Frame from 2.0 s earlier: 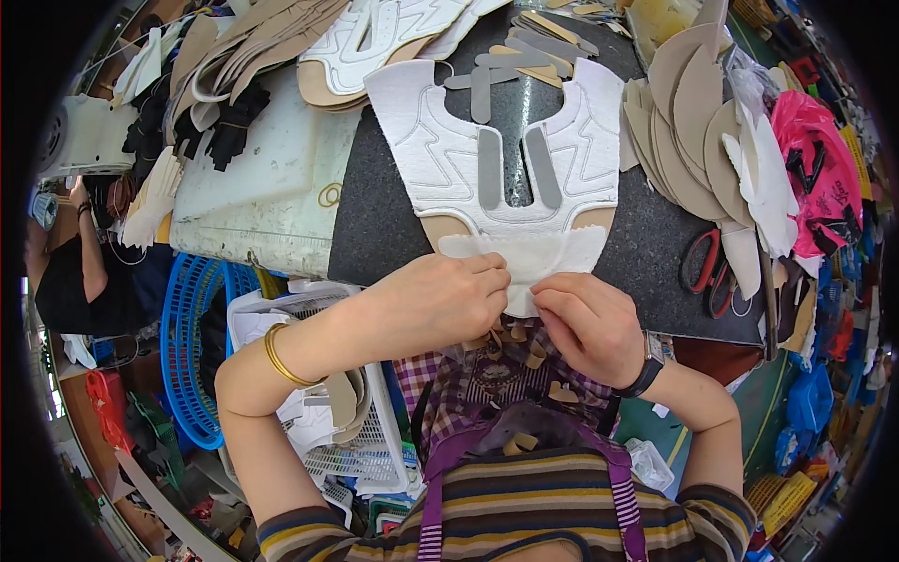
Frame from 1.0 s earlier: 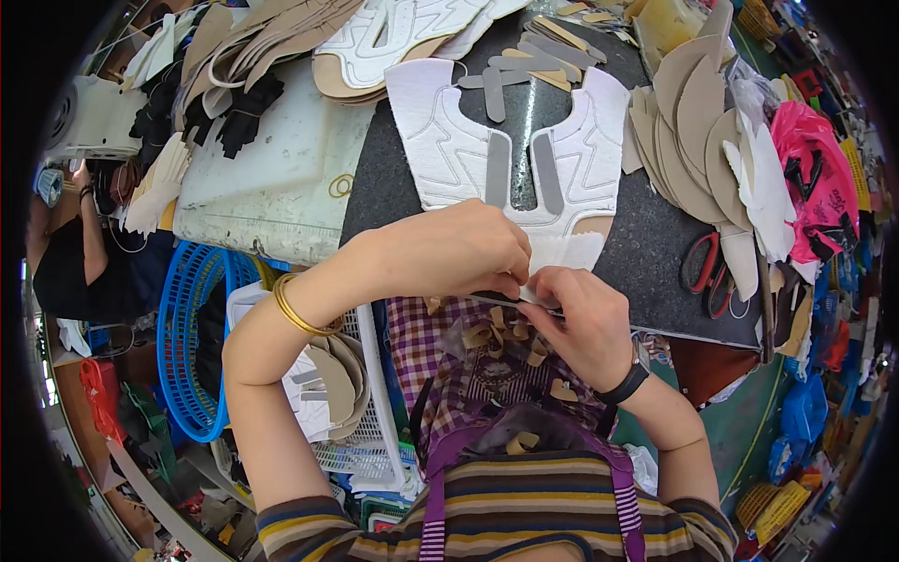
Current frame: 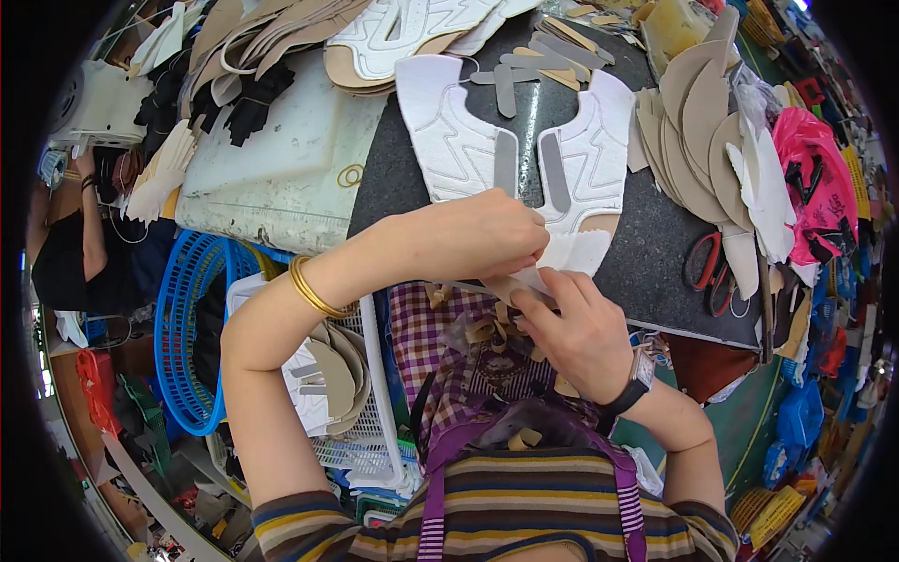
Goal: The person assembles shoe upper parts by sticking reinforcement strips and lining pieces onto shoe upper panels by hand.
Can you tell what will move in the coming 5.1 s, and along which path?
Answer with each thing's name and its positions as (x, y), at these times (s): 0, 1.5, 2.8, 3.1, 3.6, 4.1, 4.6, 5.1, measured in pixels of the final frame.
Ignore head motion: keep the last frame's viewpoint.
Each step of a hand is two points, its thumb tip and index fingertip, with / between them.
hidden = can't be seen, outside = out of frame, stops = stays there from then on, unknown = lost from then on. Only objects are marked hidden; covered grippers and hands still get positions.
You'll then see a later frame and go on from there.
white and tan shoe upper: (553, 222) (503, 226) (515, 186) (515, 186) (515, 186) (490, 214) (244, 354) (252, 353)
white toe lining: (551, 261) (516, 263) (517, 255) hidden hidden hidden hidden hidden
tan toe cap piece: hidden hidden (515, 323) (515, 253) (520, 248) (497, 273) (270, 337) (288, 332)
stack of tan and white toe cap pieces: (698, 112) (698, 112) (698, 112) (698, 112) (698, 112) (579, 77) (587, 69) (599, 72)
left hand: (521, 263)/(519, 253) (458, 291)/(482, 283) (480, 330)/(487, 283) (443, 202)/(441, 208) (442, 198)/(413, 191) (452, 335)/(472, 315) (281, 375)/(277, 363) (381, 57)/(373, 59)
right hand: (533, 308)/(533, 291) (637, 248)/(644, 229) (590, 320)/(587, 283) (584, 228)/(584, 228) (595, 241)/(603, 222) (583, 125)/(559, 98) (592, 115)/(566, 88) (556, 93)/(569, 89)

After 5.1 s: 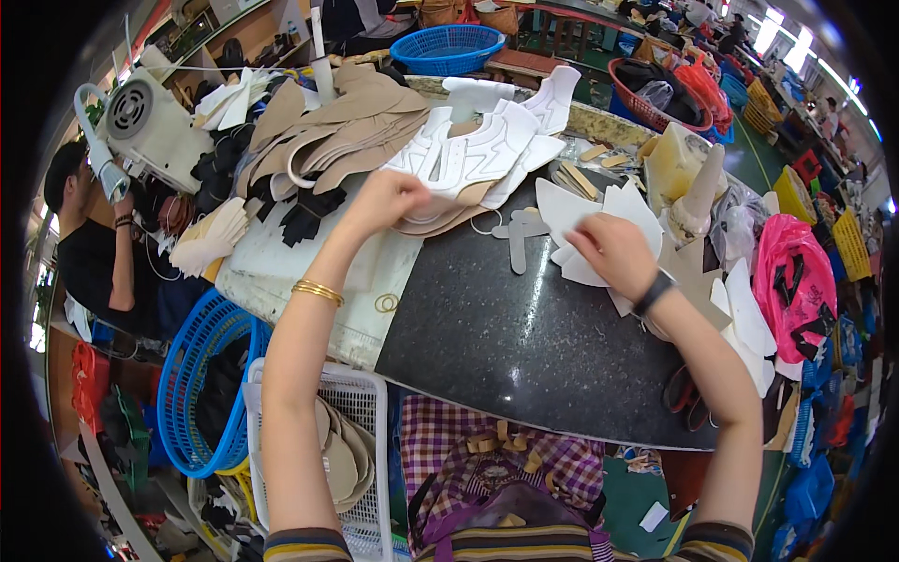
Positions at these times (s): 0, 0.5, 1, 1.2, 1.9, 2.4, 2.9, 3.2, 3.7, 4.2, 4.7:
white and tan shoe upper: (435, 183) (509, 366) (506, 360) (506, 360) (506, 360) (506, 360) (515, 370) (527, 378) stops
stack of tan and white toe cap pieces: (604, 225) (598, 233) (598, 233) (598, 233) (598, 233) (628, 217) (649, 237) (664, 231) (650, 214) (640, 233) (640, 233)
grey reinforcement strip: hidden (595, 183) (539, 396) (525, 383) (526, 320) (552, 339) stops
left hand: (426, 194)/(419, 194) (516, 436)/(526, 417) (519, 396)/(513, 406) (515, 363)/(522, 377) (516, 376)/(522, 359) (487, 466)/(472, 440) (531, 432)/(557, 400) (557, 221)/(562, 216) (549, 201)/(546, 188) (542, 194)/(548, 183) (529, 219)/(531, 213)
right hand: (568, 243)/(579, 237) (590, 169)/(585, 157) (535, 381)/(524, 375) (537, 371)/(523, 349) (538, 304)/(538, 306) (551, 223)/(556, 185) (628, 193)/(618, 178) (682, 232)/(675, 221) (604, 238)/(610, 231) (578, 221)/(583, 211) (589, 217)/(589, 208)

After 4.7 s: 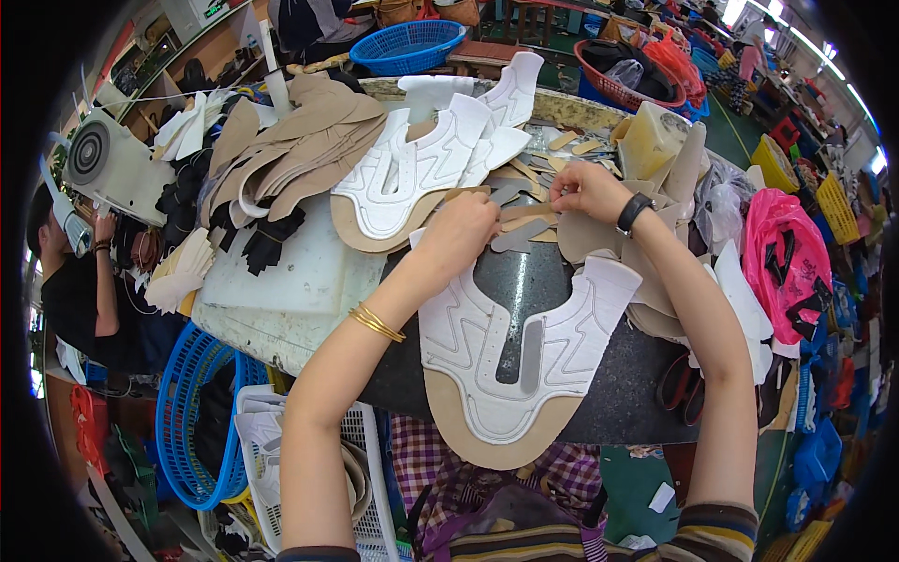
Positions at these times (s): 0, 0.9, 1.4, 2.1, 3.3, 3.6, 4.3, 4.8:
white and tan shoe upper: (503, 393) (503, 393) (503, 393) (497, 389) (509, 373) stops
grey reinforcement strip: (525, 212) (501, 368) (499, 349) (489, 343) hidden hidden (483, 334) (483, 334)
white toe lining: hidden hidden hidden hidden (595, 345) (528, 346) (498, 406) (503, 403)
left hand: (493, 222)/(494, 215) (493, 354)/(489, 360) (433, 530)/(414, 509) (494, 452)/(502, 397) (581, 319)/(599, 298) (522, 305)/(520, 316) (460, 368)/(452, 360) (503, 464)/(515, 426)
right hand: (557, 213)/(557, 203) (513, 361)/(489, 331) (512, 315)/(512, 317) (506, 319)/(502, 296) (636, 324)/(620, 304) (570, 334)/(563, 309) (530, 400)/(534, 393) (530, 405)/(532, 399)

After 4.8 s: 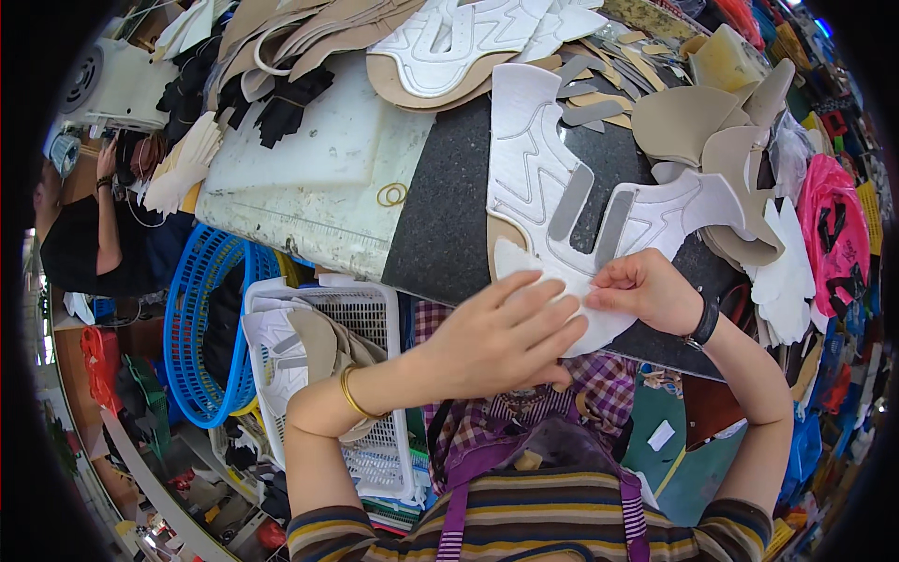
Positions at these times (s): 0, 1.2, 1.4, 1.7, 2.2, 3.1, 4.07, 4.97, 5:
white and tan shoe upper: (573, 261) (582, 234) (571, 248) (567, 253) (553, 259) (567, 256) (551, 248) hidden hidden
white toe lining: (562, 298) (566, 271) (567, 292) (562, 300) (563, 303) hidden hidden hidden hidden
tan toe cap piece: hidden hidden hidden hidden (721, 175) (558, 313) (548, 294) (334, 387) (334, 387)
left hand: (555, 372)/(582, 325) (546, 302)/(561, 278) (518, 334)/(547, 316) (515, 344)/(540, 324) (515, 348)/(540, 316) (492, 271)/(489, 252) (521, 349)/(549, 324) (399, 113)/(398, 104) (399, 100)/(398, 91)
right hand: (590, 304)/(589, 298) (597, 310)/(589, 289) (609, 336)/(593, 315) (604, 379)/(583, 328) (716, 210)/(717, 196) (632, 287)/(627, 265) (658, 266)/(643, 237) (539, 77)/(537, 70) (536, 80)/(536, 75)

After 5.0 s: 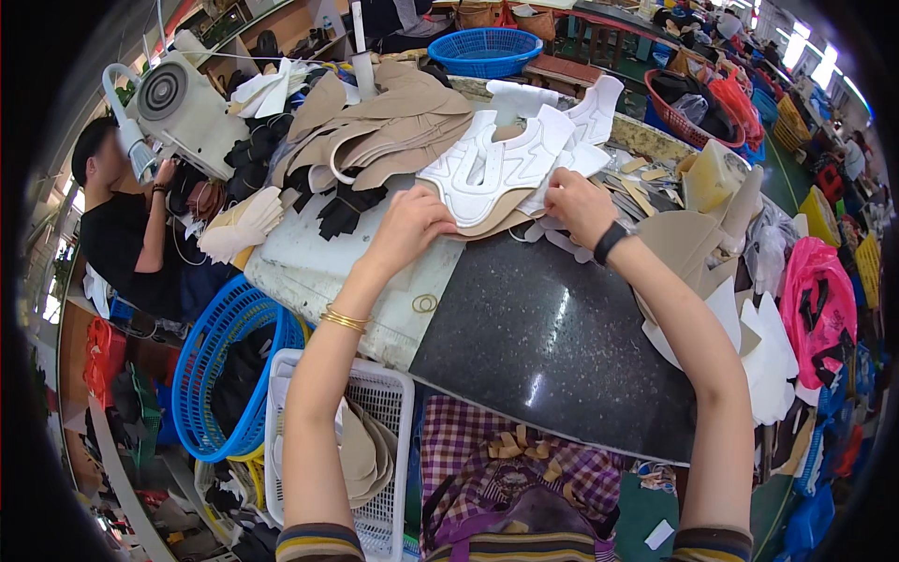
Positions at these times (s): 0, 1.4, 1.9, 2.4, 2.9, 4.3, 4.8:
white and tan shoe upper: (473, 190) (552, 363) stops
grey reinforcement strip: hidden (567, 329) (538, 313) stops
grey reinforcement strip: hidden hidden hidden (563, 210) (582, 353) (577, 323) (577, 323)
left hand: (443, 221)/(443, 213) (547, 460)/(535, 468) (523, 359)/(526, 345) (477, 509)/(457, 495) (556, 346)/(553, 357) (497, 513)/(484, 493) (691, 425)/(702, 407)
right hand: (553, 211)/(553, 206) (569, 308)/(564, 304) (547, 300)/(545, 302) (584, 226)/(582, 225) (580, 346)/(571, 320) (759, 314)/(760, 319) (727, 391)/(738, 380)

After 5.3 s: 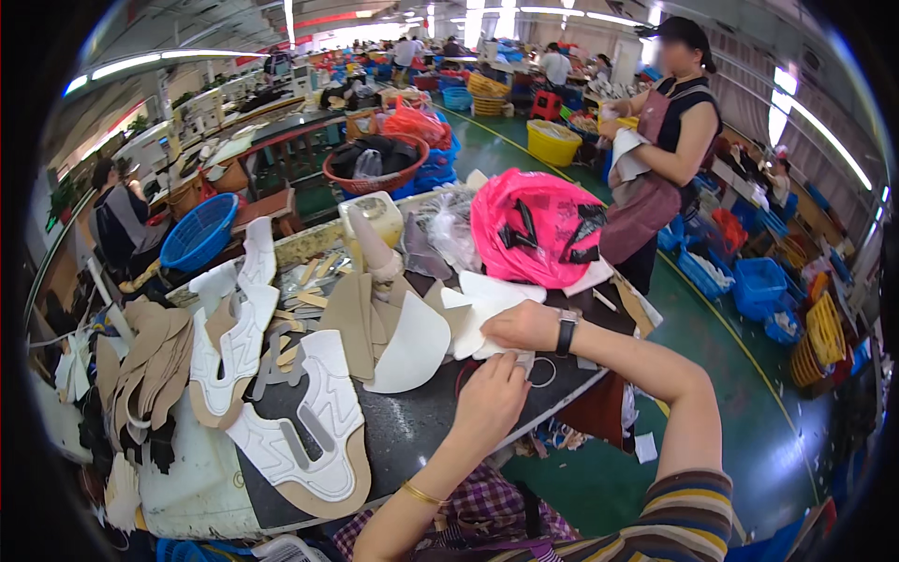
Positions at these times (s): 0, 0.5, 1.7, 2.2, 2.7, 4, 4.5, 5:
white and tan shoe upper: (317, 464) (317, 464) (317, 464) (317, 464) (317, 464) (317, 464) (317, 464) (341, 479)
white toe lining: (499, 316) (490, 319) (405, 431) (405, 485) (371, 476) (376, 514) (387, 395) (374, 404)
left hand: (526, 385)/(521, 371) (502, 368)/(501, 360) (394, 466)/(393, 463) (364, 492)/(391, 498) (396, 513)/(388, 514) (384, 515)/(386, 505) outside (379, 515)/(387, 480)
right hand: (497, 341)/(491, 334) (494, 306)/(484, 303) (425, 373)/(410, 369) (407, 481)/(381, 479) (376, 459)/(348, 408) (396, 517)/(360, 496) (407, 381)/(405, 376) (390, 389)/(387, 388)

